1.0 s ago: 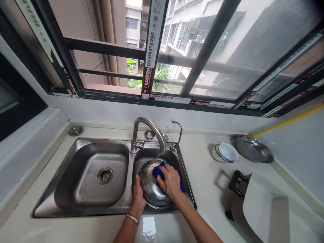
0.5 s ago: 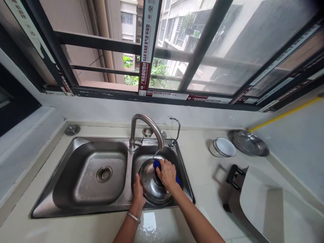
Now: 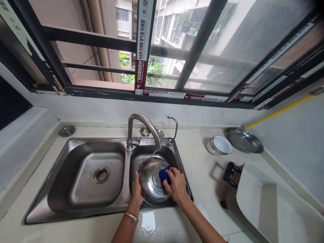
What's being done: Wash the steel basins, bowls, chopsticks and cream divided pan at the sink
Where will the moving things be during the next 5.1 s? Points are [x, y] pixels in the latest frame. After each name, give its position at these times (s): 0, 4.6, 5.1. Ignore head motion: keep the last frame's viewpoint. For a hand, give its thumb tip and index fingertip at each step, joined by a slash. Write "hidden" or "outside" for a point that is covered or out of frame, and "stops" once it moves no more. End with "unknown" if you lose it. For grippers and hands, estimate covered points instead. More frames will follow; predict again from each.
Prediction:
round steel basin: [154, 180] [147, 180] [148, 172]
blue cloth: [165, 175] [160, 173] [171, 196]
left hand: [137, 172]/[144, 172] [142, 176]/[143, 178] [154, 190]/[157, 193]
right hand: [166, 179]/[164, 172] [158, 164]/[153, 160] [159, 178]/[163, 180]

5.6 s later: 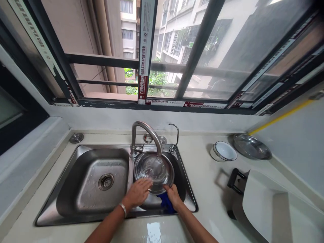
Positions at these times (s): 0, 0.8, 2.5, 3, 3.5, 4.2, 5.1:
round steel basin: [154, 172] [158, 170] [154, 173] [156, 179] [155, 188] [154, 202] [168, 197]
blue cloth: [166, 201] [168, 203] [169, 200] [178, 201] [179, 181] [146, 208] [173, 172]
left hand: [147, 192]/[153, 183] [166, 190]/[170, 182] [143, 185]/[144, 172] [150, 199]/[148, 200] unknown
right hand: [163, 184]/[161, 185] [166, 184]/[164, 185] [165, 184]/[164, 183] [172, 185]/[173, 189] [186, 167]/[181, 165] [156, 219]/[144, 210] [181, 169]/[177, 167]

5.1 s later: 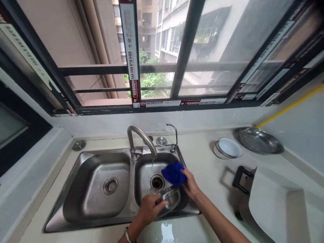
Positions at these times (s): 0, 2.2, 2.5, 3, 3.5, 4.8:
round steel basin: [169, 200] [116, 226] [119, 225] [120, 229] [123, 229] [124, 228]
blue cloth: [174, 173] [206, 165] stops
small steel sink strainer: [149, 140] [159, 166] [156, 178] [162, 180] [159, 183] [149, 183]
left hand: [166, 203]/[161, 211] outside/[91, 236] outside/[93, 235] outside/[97, 235] [96, 239]/[101, 232] [97, 237]/[102, 229]
right hand: [180, 171]/[177, 168] [157, 174]/[161, 163] [155, 184]/[156, 172] [162, 188]/[160, 174] [161, 189]/[158, 177] [148, 190]/[147, 178]

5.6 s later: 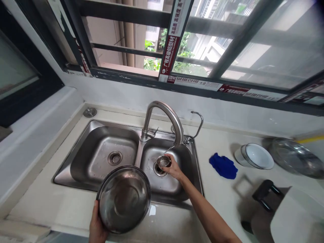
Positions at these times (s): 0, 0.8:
small steel sink strainer: [164, 162] [161, 156]
right hand: [161, 168]/[165, 156] [159, 162]/[161, 151]

